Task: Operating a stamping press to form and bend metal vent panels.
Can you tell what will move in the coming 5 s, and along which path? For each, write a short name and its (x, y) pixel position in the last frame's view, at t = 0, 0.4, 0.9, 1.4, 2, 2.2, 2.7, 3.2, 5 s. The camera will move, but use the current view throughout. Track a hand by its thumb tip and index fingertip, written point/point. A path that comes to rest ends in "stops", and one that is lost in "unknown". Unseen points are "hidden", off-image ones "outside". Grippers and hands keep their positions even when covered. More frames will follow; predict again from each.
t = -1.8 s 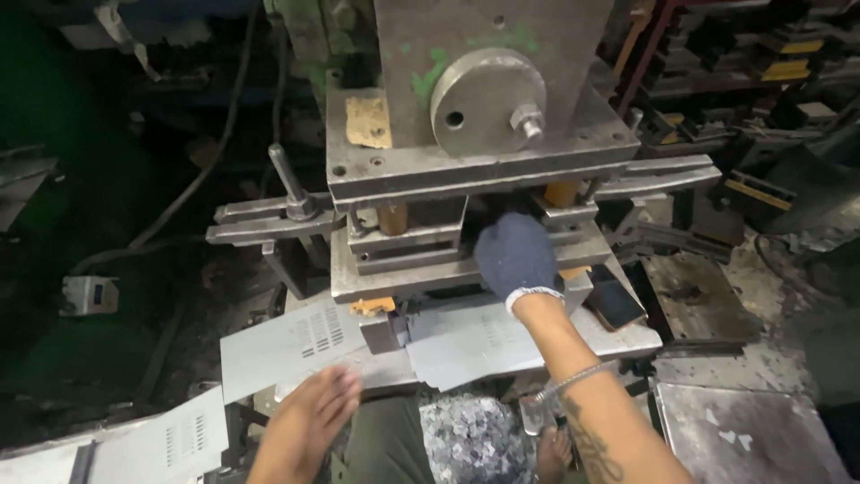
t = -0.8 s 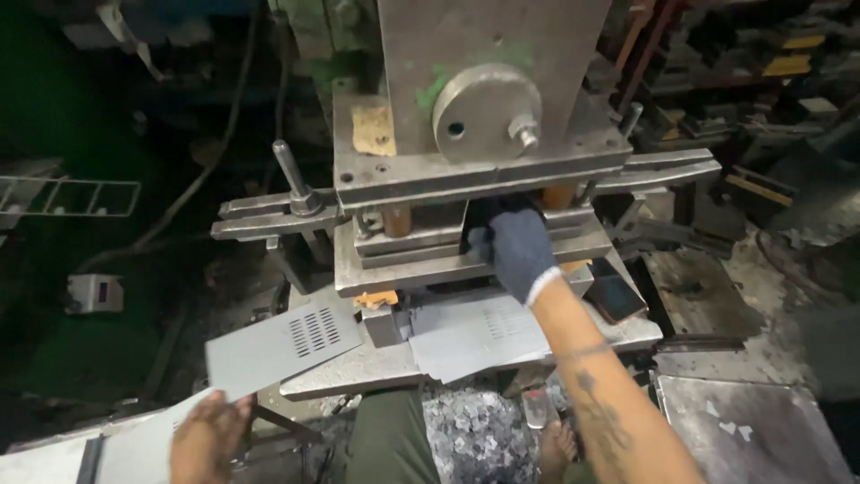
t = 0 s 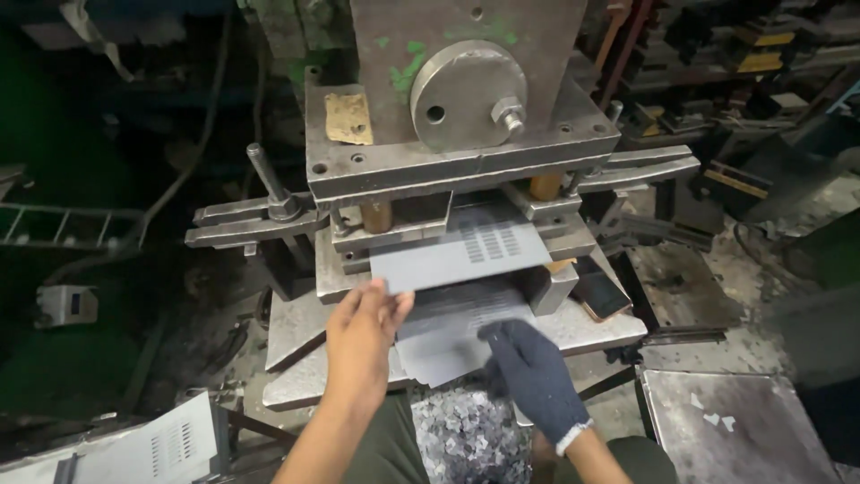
gray slotted metal vent panel: (460, 257) hidden hidden hidden hidden (469, 252) (466, 326) (455, 341) (442, 334)
left hand: (376, 279)/(390, 285) (352, 308)/(373, 301) (270, 355)/(266, 366) (326, 360)/(256, 354) (332, 365)/(262, 354) (332, 361)/(263, 351) (325, 360)/(257, 350) (331, 364)/(265, 351) unknown
right hand: (489, 332)/(479, 337) (462, 219)/(470, 228) (477, 224)/(485, 234) (478, 223)/(487, 234) (485, 233)/(486, 237) (493, 267)/(481, 271) (495, 343)/(486, 344) (463, 392)/(444, 297) (448, 383)/(438, 302)

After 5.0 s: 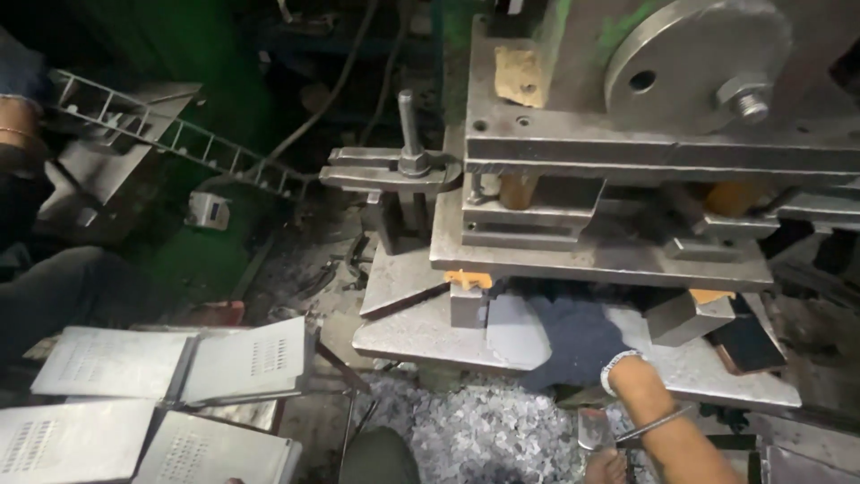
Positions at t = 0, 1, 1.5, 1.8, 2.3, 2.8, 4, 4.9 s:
gray slotted metal vent panel: (527, 332) (582, 340) stops
stack of metal vent panels: (219, 454) (219, 454) (219, 454) (340, 399) (418, 363) (389, 337) (515, 279) (628, 415)
right hand: (529, 386)/(534, 299) (614, 453)/(620, 455) (607, 450)/(613, 450) (590, 438)/(594, 436) (576, 437)/(575, 431) unknown

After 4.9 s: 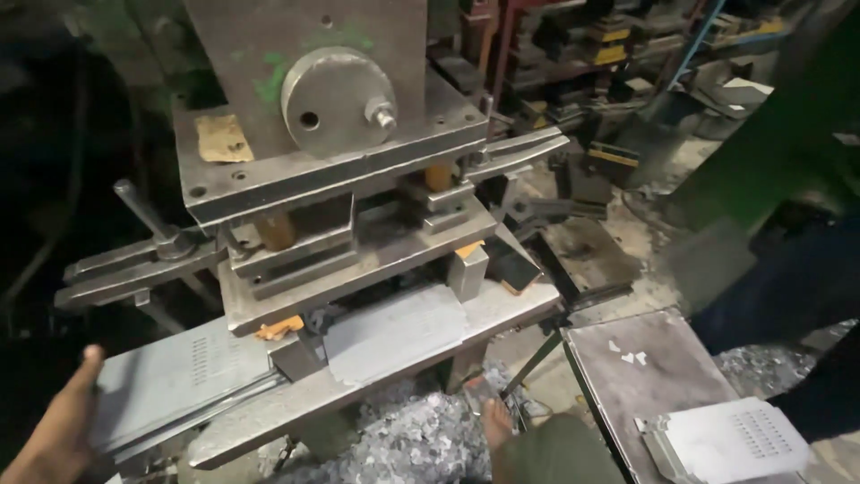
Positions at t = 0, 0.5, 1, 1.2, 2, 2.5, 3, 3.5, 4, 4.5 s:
stack of metal vent panels: (185, 383) (159, 373) (158, 340) stops
gray slotted metal vent panel: hidden (181, 363) (314, 303) (381, 274) (348, 265) hidden hidden hidden hidden (386, 288)
gray slotted metal vent panel: hidden hidden hidden (174, 366) (174, 366) (174, 366) (174, 366) (159, 379) (163, 400) (101, 450)
left hand: (101, 353)/(128, 378) (89, 412)/(92, 424) unknown

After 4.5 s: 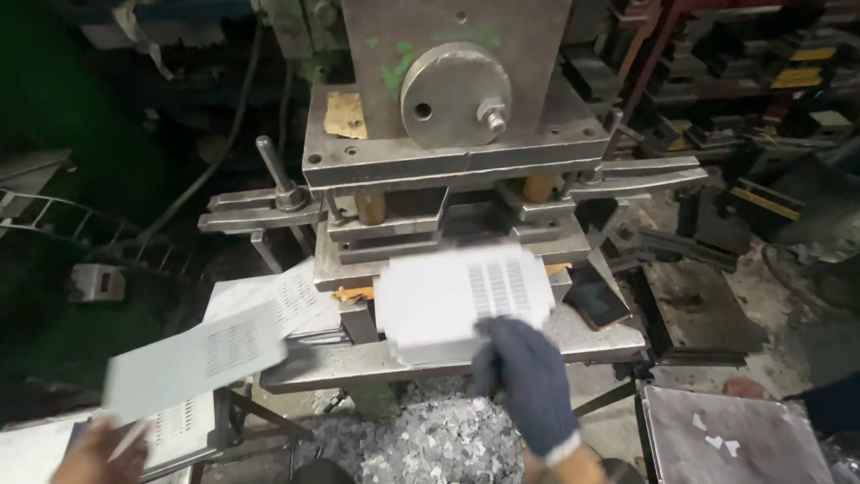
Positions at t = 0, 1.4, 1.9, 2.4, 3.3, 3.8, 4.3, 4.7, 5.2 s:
gray slotted metal vent panel: (464, 296) (453, 333) (453, 333) hidden hidden hidden hidden hidden hidden
gray slotted metal vent panel: (196, 364) hidden hidden (465, 315) (448, 330) (448, 330) (448, 330) hidden hidden
gray slotted metal vent panel: (285, 298) (285, 298) (251, 331) (216, 373) hidden hidden hidden (458, 292) (439, 348)
gray slotted metal vent panel: hidden hidden hidden hidden (261, 312) (275, 308) (259, 320) (206, 371) (444, 286)
left hand: (122, 408)/(141, 407) (250, 423)/(265, 417) (180, 394)/(207, 391) (135, 424)/(148, 429) (296, 321)/(314, 314) (198, 333)/(195, 335) (188, 374)/(196, 372) (127, 441)/(135, 440) (345, 323)/(358, 322)
right hand: (493, 329)/(473, 326) (458, 227)/(468, 234) (468, 228)/(472, 236) (492, 343)/(474, 346) (455, 225)/(464, 234) (467, 224)/(476, 234) (468, 233)/(469, 232) (490, 323)/(469, 330) (480, 339)/(475, 330)

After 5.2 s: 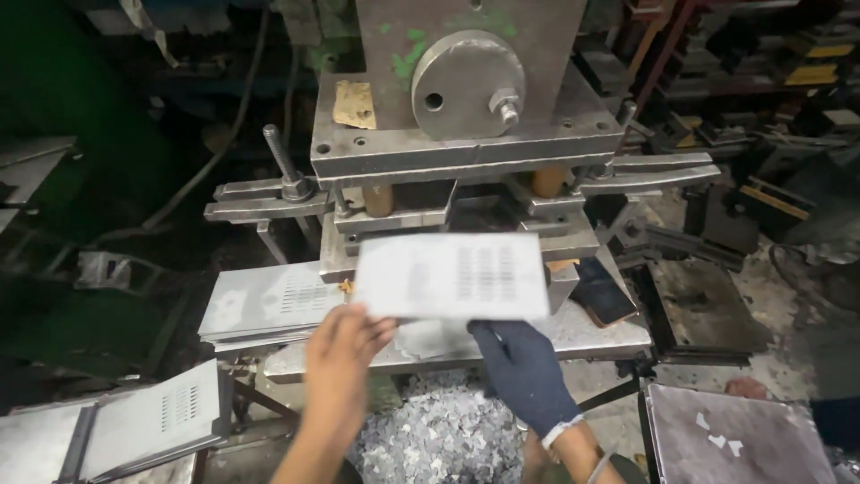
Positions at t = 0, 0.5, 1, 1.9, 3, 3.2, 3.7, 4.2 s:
gray slotted metal vent panel: (443, 337) (456, 318) (456, 318) hidden hidden hidden hidden hidden
gray slotted metal vent panel: (450, 276) hidden hidden (481, 293) (446, 319) stops
gray slotted metal vent panel: (269, 300) (269, 300) (276, 294) (222, 336) hidden hidden hidden hidden
left hand: (351, 310)/(364, 309) (335, 334)/(351, 329) (207, 320)/(193, 325) (145, 386)/(154, 384) (309, 350)/(328, 348) (261, 361)/(278, 357) (211, 309)/(206, 315) (193, 312)/(196, 329)
right hand: (484, 330)/(479, 321) (466, 218)/(475, 228) (471, 218)/(479, 226) (509, 329)/(489, 331) (456, 220)/(465, 231) (470, 217)/(478, 228) (466, 214)/(473, 223) (475, 213)/(475, 223)

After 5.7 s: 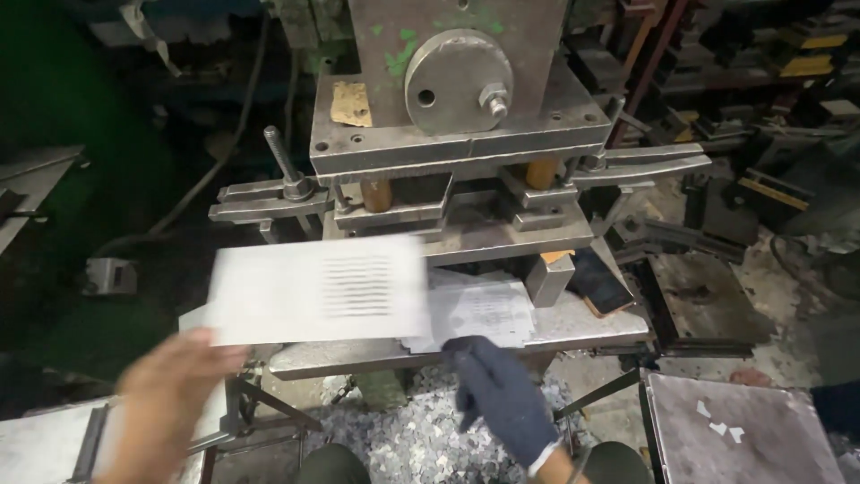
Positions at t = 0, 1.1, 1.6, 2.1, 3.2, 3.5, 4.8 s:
gray slotted metal vent panel: (473, 312) (452, 316) (452, 316) (452, 316) hidden hidden hidden
gray slotted metal vent panel: (317, 290) hidden hidden hidden (450, 312) (450, 312) hidden
vent panel with brown stain: hidden (258, 311) (250, 314) (235, 327) hidden hidden (468, 301)
gray slotted metal vent panel: hidden hidden hidden hidden (263, 292) (263, 292) (274, 323)
left hand: (202, 344)/(214, 337) (160, 334)/(172, 327) (177, 370)/(183, 369) (158, 388)/(173, 391) (315, 275)/(335, 271) (203, 303)/(207, 297) (174, 366)/(189, 370)
right hand: (461, 356)/(446, 356) (463, 209)/(471, 218) (463, 209)/(471, 220) (472, 229)/(467, 224) (461, 206)/(469, 216) (462, 206)/(470, 218) (498, 331)/(478, 340)

